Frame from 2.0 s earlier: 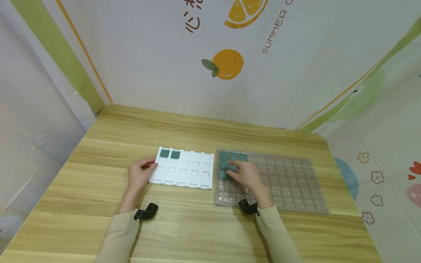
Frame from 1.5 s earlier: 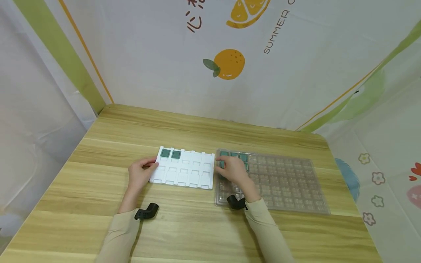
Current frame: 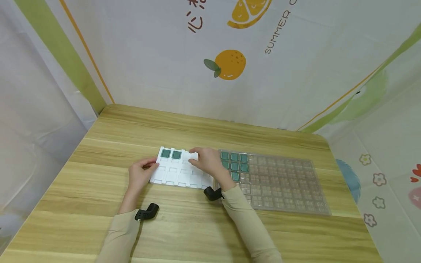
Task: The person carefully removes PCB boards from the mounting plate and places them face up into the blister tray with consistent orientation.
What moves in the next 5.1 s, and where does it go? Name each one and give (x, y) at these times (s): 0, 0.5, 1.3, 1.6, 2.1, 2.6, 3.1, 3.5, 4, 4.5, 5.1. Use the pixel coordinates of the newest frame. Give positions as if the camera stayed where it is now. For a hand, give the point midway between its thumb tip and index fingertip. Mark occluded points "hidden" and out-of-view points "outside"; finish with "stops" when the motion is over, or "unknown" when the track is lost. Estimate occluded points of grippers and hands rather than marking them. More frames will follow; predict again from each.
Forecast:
small green square PCB: (176, 155) (176, 155) (176, 155) (177, 155) (177, 154) (180, 152) (187, 154) (195, 155) (203, 157) (211, 160) (223, 163)
right hand: (185, 157) (179, 155) (174, 154) (173, 155) (173, 155) (177, 153) (184, 154) (191, 156) (199, 158) (207, 161) (217, 163)

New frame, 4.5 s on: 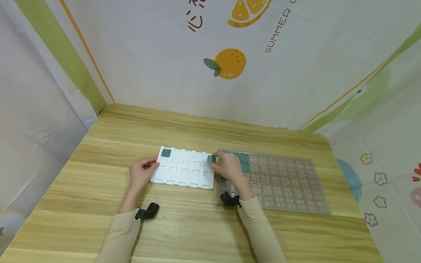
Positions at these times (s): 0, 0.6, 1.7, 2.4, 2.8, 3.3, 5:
small green square PCB: (211, 159) (223, 162) (239, 168) (246, 174) (246, 175) (245, 176) hidden
right hand: (208, 160) (217, 163) (234, 169) (243, 175) (243, 176) (243, 176) (217, 162)

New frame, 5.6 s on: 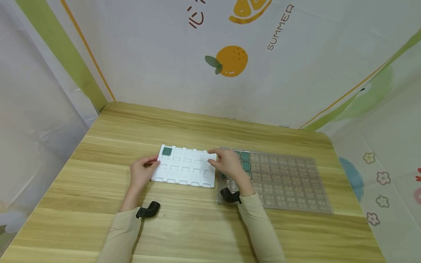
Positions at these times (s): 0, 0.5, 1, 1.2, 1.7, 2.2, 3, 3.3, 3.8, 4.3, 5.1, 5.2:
small green square PCB: (167, 151) (167, 151) (167, 151) (167, 151) (167, 151) (167, 151) (167, 151) (167, 151) (174, 150) (182, 151) (193, 154) (194, 154)
right hand: (205, 157) (194, 153) (184, 151) (180, 150) (171, 149) (165, 151) (164, 152) (164, 151) (172, 152) (180, 152) (191, 154) (192, 155)

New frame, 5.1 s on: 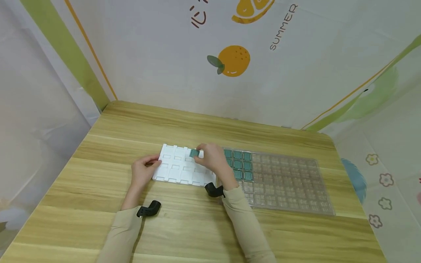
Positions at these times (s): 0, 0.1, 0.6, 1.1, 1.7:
small green square PCB: (195, 153) (196, 153) (204, 155) (214, 159) hidden
right hand: (192, 154) (193, 154) (201, 156) (212, 160) unknown

